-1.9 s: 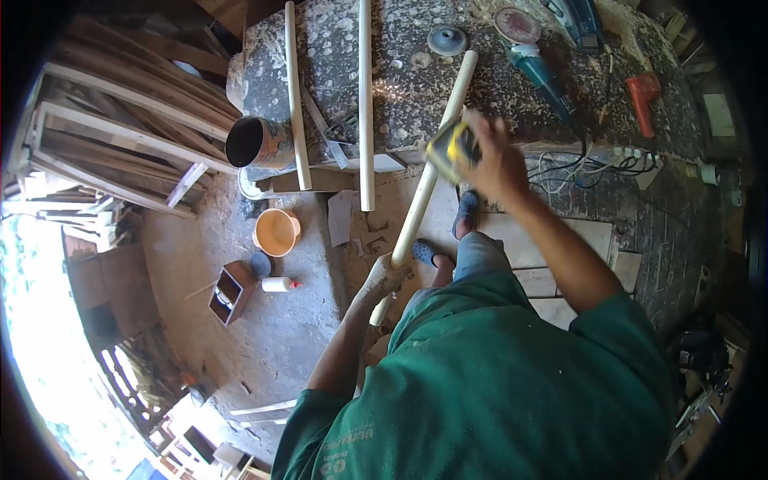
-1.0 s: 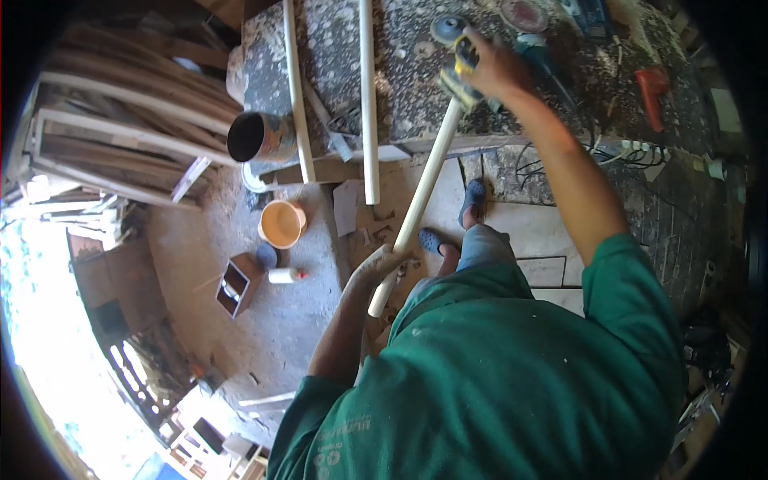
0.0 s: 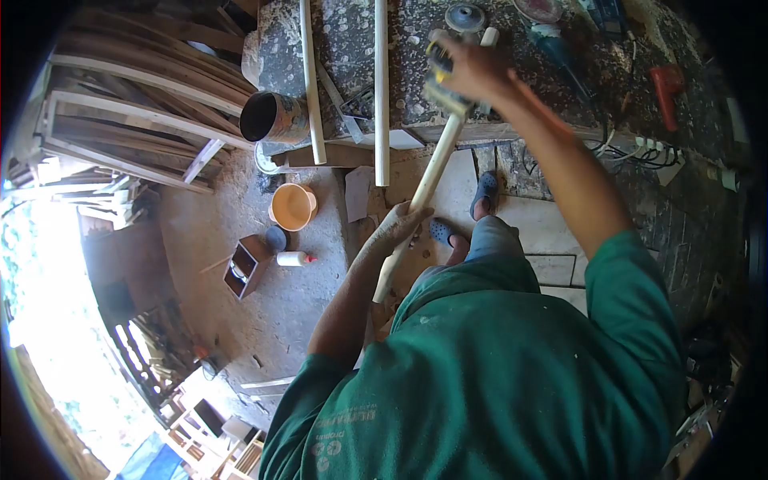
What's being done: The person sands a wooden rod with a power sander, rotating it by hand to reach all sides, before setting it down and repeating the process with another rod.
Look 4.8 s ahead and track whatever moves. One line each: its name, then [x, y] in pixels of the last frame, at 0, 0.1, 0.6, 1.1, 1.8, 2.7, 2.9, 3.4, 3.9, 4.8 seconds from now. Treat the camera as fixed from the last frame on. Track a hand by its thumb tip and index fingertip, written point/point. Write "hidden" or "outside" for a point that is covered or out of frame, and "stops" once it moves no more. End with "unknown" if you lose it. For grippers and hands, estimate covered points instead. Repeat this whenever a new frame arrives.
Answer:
pale wooden rod: [433, 170] [432, 168] [435, 172] [432, 166] [429, 167] [436, 159] stops
yellow and black power sander: [446, 82] [429, 116] [476, 50] [465, 101] [457, 107] [482, 74] [476, 35] [467, 75] [428, 117] [449, 82]
left hand: [433, 211]/[425, 221] [428, 213]/[418, 225] [435, 211]/[427, 220] [428, 200]/[426, 213] [432, 208]/[422, 218] [432, 207]/[424, 210] [436, 210]/[428, 215] [432, 212]/[417, 210] [432, 214]/[416, 208] [427, 214]/[421, 204]
right hand: [443, 83]/[437, 35] [430, 121]/[421, 73] [479, 51]/[483, 11] [461, 108]/[462, 61] [465, 115]/[453, 68] [481, 74]/[489, 33] [473, 36]/outside [465, 82]/[465, 45] [434, 125]/[417, 93] [457, 98]/[443, 54]

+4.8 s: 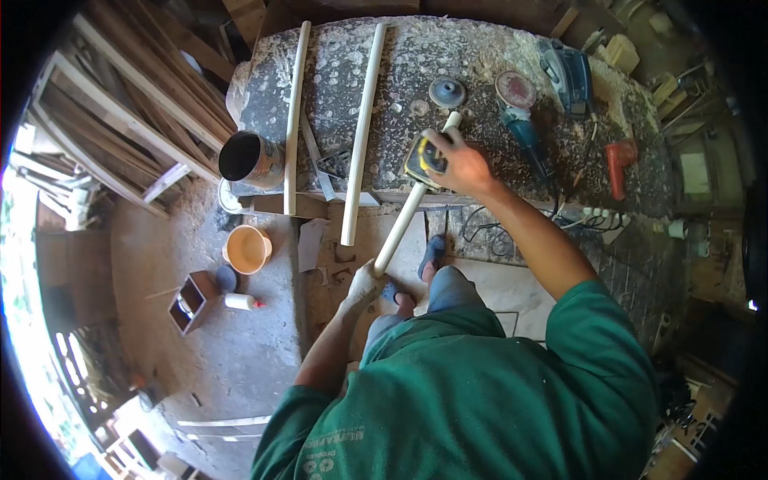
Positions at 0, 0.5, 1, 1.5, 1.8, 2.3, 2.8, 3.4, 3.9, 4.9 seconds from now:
pale wooden rod: [400, 226] [400, 218] [404, 215] [403, 220] [394, 211] [394, 222] [396, 223] stops
yellow and black power sander: [427, 158] [455, 111] [465, 121] [467, 137] [468, 148] [450, 126] [448, 118] [426, 151] [426, 146] [450, 112]
left hand: [386, 275]/[381, 264] [379, 273]/[372, 266] [378, 274]/[373, 267] [378, 273]/[371, 266] [375, 265]/[367, 259] [371, 268]/[362, 262] [376, 269]/[367, 268] [373, 270]/[368, 264] [374, 269]/[367, 262] [379, 272]/[374, 268]
right hand: [432, 173]/[428, 132] [455, 116]/[448, 79] [468, 122]/[463, 84] [471, 137]/[468, 97] [474, 156]/[472, 115] [449, 128]/[451, 87] [448, 115]/[449, 79] [430, 156]/[423, 116] [431, 148]/[425, 108] [454, 111]/[453, 74]

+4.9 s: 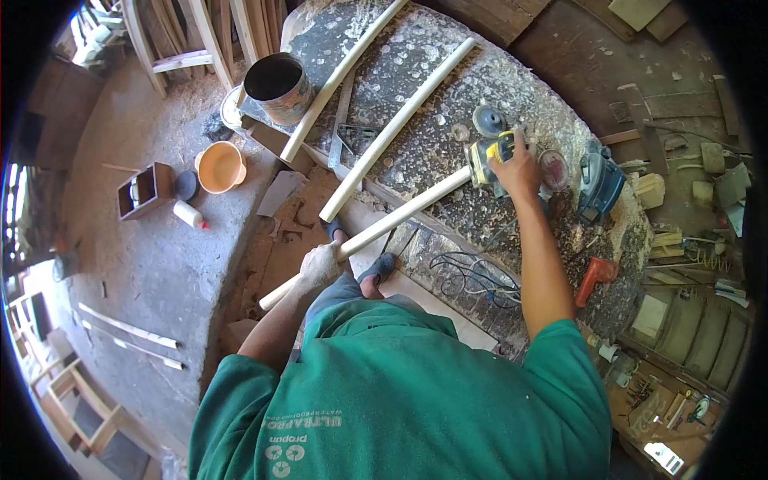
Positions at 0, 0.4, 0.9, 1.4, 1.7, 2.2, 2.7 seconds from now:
pale wooden rod: [378, 229] [379, 227] [385, 218] stops
yellow and black power sander: [491, 157] [456, 184] [426, 196] [480, 154] [426, 200] [449, 162] [484, 141]
right hand: [495, 159]/[516, 128] [461, 194]/[476, 156] [425, 213]/[436, 171] [482, 158]/[503, 127] [422, 213]/[434, 181] [444, 177]/[460, 144] [487, 143]/[508, 111]

